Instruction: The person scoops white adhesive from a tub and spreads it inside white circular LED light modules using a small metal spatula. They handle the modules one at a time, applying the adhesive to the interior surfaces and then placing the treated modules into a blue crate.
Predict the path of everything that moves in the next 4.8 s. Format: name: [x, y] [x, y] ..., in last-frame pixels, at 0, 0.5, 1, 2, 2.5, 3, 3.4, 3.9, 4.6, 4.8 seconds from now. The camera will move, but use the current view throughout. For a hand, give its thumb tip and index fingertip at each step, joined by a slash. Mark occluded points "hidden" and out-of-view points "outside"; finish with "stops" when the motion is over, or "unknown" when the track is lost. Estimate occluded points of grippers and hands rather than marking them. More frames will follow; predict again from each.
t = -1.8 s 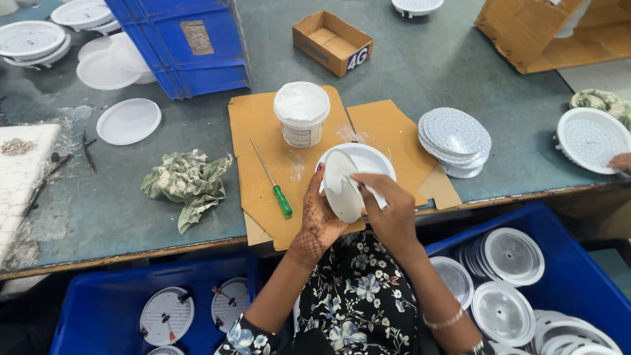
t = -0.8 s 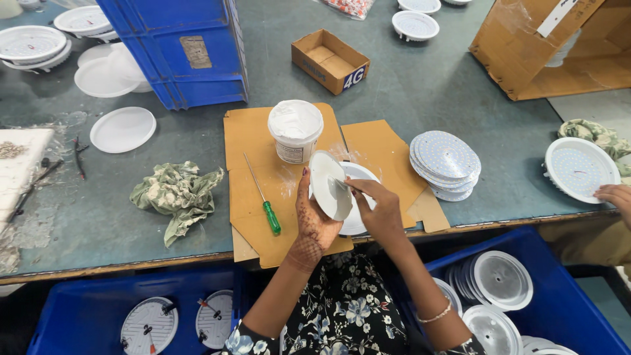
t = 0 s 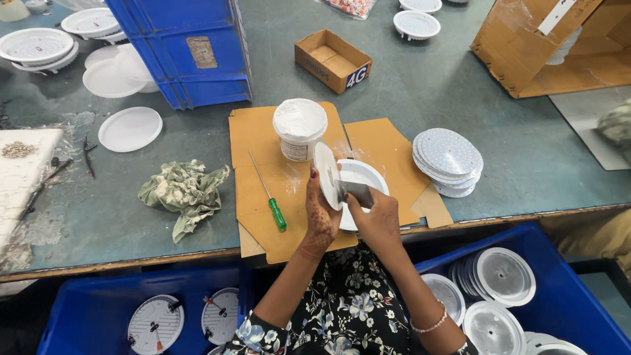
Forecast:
small metal spatula: [355, 192] [347, 185] [340, 178] [343, 203] [329, 201] [413, 179] [417, 180] stops
flat round LED board: [328, 176] [324, 179] [327, 187] [326, 185] [332, 186] [352, 196] [346, 199] [346, 178] [405, 48] [405, 48]
white round light housing: [361, 187] [361, 187] [361, 187] [361, 187] [361, 187] [351, 195] [346, 197] [349, 175] [405, 48] [405, 48]
left hand: [311, 172]/[327, 155] [308, 177]/[320, 158] [303, 179]/[328, 168] [295, 177]/[330, 165] [301, 178]/[341, 169] [372, 213]/[365, 176] [355, 215]/[358, 190] [330, 184]/[326, 176] [435, 57]/[398, 45] [421, 126]/[425, 120]
right hand: [347, 196]/[350, 190] [339, 188]/[337, 178] [343, 182]/[338, 171] [345, 205]/[338, 192] [344, 214]/[334, 191] [423, 181]/[416, 177] [428, 184]/[423, 179] [426, 184]/[420, 180] [422, 187]/[413, 183] [427, 187]/[420, 182]

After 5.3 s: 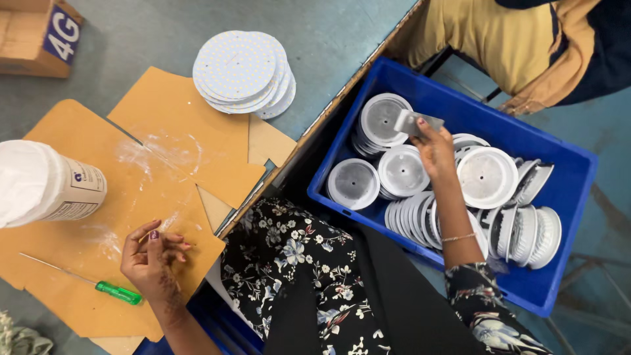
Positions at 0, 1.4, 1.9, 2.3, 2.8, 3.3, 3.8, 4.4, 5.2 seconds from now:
small metal spatula: [418, 124] [365, 94] [121, 150] [8, 155] [32, 156] [13, 149] [53, 142] [124, 200] [153, 173]
white round light housing: [486, 177] [302, 109] [130, 231] [128, 233] [125, 233] [124, 234] [122, 235] [127, 228] [122, 238]
left hand: [155, 234]/[158, 225] [120, 241]/[138, 208] [99, 242]/[127, 204] [97, 237]/[124, 200] [97, 235]/[122, 201] [96, 235]/[119, 201] [94, 238]/[116, 204] [97, 236]/[114, 204] [127, 211]/[120, 189]
right hand: [422, 123]/[423, 119] [368, 90]/[363, 80] [115, 155]/[111, 146] [8, 149]/[6, 160] [37, 163]/[16, 156] [0, 154]/outside [55, 140]/[41, 130] [165, 203]/[122, 199] [149, 170]/[160, 168]

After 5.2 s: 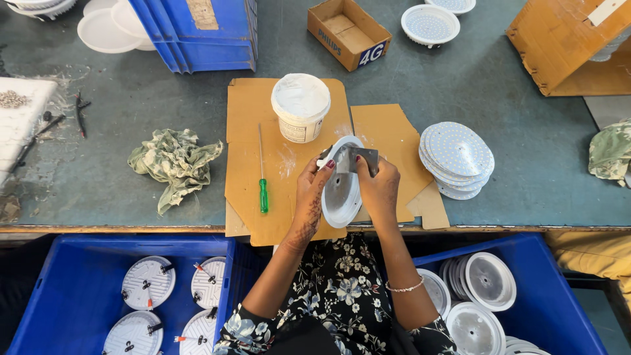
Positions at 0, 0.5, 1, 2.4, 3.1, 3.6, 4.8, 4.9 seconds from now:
small metal spatula: [357, 161] [345, 186] [346, 198] [348, 219] [348, 217] [341, 201] [344, 208] [355, 207]
left hand: [330, 166]/[332, 152] [335, 154]/[343, 153] [324, 143]/[338, 148] [326, 161]/[333, 156] [322, 161]/[330, 157] [320, 160]/[329, 156] [324, 167]/[329, 160] [321, 168]/[326, 159]
right hand: [360, 158]/[361, 162] [343, 186]/[337, 171] [365, 209]/[347, 203] [351, 221]/[339, 203] [349, 216]/[341, 203] [347, 212]/[339, 195] [345, 213]/[339, 198] [353, 210]/[347, 196]

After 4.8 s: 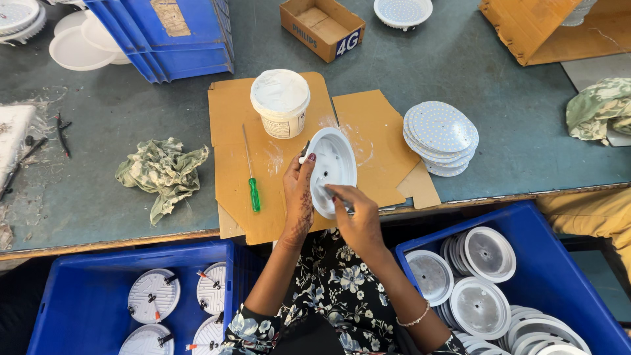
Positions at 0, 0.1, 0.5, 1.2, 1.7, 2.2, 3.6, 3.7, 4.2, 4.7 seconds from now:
small metal spatula: [335, 195] [346, 193] [340, 187] [332, 182] [358, 183] [343, 193] [389, 167] stops
white round light housing: [331, 173] [330, 173] [331, 174] [331, 174] [330, 174] [336, 177] [371, 164] stops
left hand: [311, 158]/[316, 151] [308, 159]/[313, 150] [309, 160]/[313, 151] [313, 162]/[315, 153] [308, 160]/[313, 150] [311, 162]/[318, 154] [350, 154]/[353, 146] stops
right hand: [337, 200]/[329, 186] [345, 197]/[337, 184] [344, 192]/[337, 179] [345, 188]/[332, 179] [353, 185]/[346, 176] [344, 196]/[335, 185] [385, 170]/[382, 158] [384, 170]/[381, 159] [384, 170]/[381, 159] [390, 168]/[388, 158]

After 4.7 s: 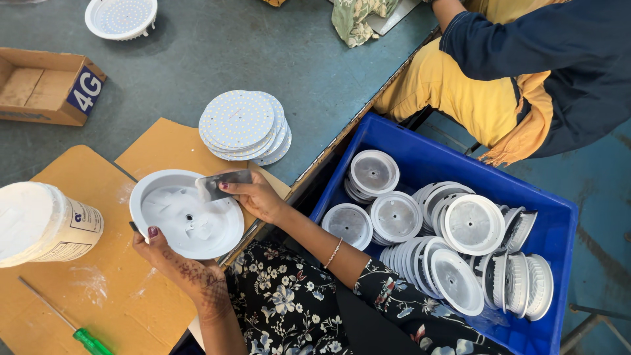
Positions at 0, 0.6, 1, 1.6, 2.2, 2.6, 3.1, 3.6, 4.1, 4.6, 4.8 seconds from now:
small metal spatula: [224, 184] [232, 190] [229, 200] [231, 201] [222, 207] [222, 205] [223, 201] [227, 197] [230, 196] [231, 198] [223, 192]
white round light housing: [187, 214] [197, 203] [199, 197] [202, 196] [194, 203] [191, 209] [181, 219] [178, 230] [163, 226] [159, 224] [150, 230]
left hand: [149, 230]/[143, 216] [164, 211]/[155, 202] [172, 202]/[158, 190] [185, 200]/[156, 191] [170, 212]/[151, 200] [165, 223]/[149, 212] [141, 244]/[135, 224] [133, 266]/[142, 241] [128, 268]/[126, 250] [129, 267]/[136, 250] [123, 274]/[137, 269]
right hand: [227, 186]/[219, 177] [232, 186]/[232, 177] [228, 190]/[229, 186] [229, 190]/[229, 186] [224, 191]/[221, 191] [224, 188]/[221, 189] [226, 186]/[224, 184] [230, 183]/[229, 180] [231, 182]/[232, 177] [232, 182]/[232, 181] [230, 176]/[228, 172]

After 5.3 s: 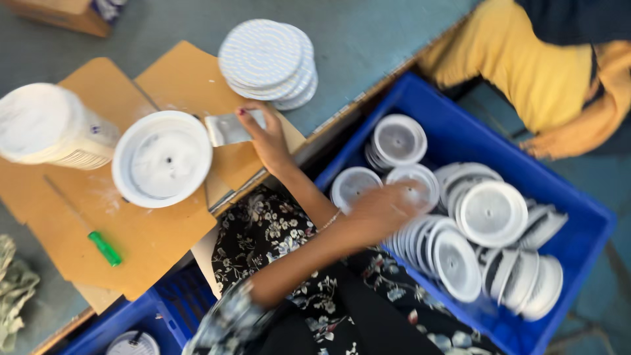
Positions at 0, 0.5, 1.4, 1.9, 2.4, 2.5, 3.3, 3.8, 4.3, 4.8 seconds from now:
small metal spatula: [234, 128] [239, 130] [241, 134] [241, 134] [240, 133] [240, 134] [203, 161] [174, 154] [179, 133] [171, 200]
white round light housing: [163, 159] [163, 159] [163, 159] [163, 159] [163, 159] [163, 159] [156, 160] [154, 138] [145, 102] [145, 102]
white round light housing: hidden hidden hidden hidden hidden hidden [56, 326] [73, 300] [148, 217] [154, 213]
left hand: [414, 215]/[416, 189] [404, 260]/[434, 252] [430, 250]/[453, 248] [446, 241]/[444, 233] [473, 238]/[472, 230] [479, 237]/[481, 226] outside outside/[55, 353] [171, 250]/[137, 250] [176, 248]/[146, 245]
right hand: [238, 110]/[236, 108] [241, 112]/[239, 113] [244, 115]/[242, 118] [244, 116]/[241, 119] [244, 117]/[243, 119] [244, 117]/[242, 120] [207, 158]/[204, 151] [178, 154]/[178, 143] [187, 133]/[179, 122] [197, 208]/[165, 204]

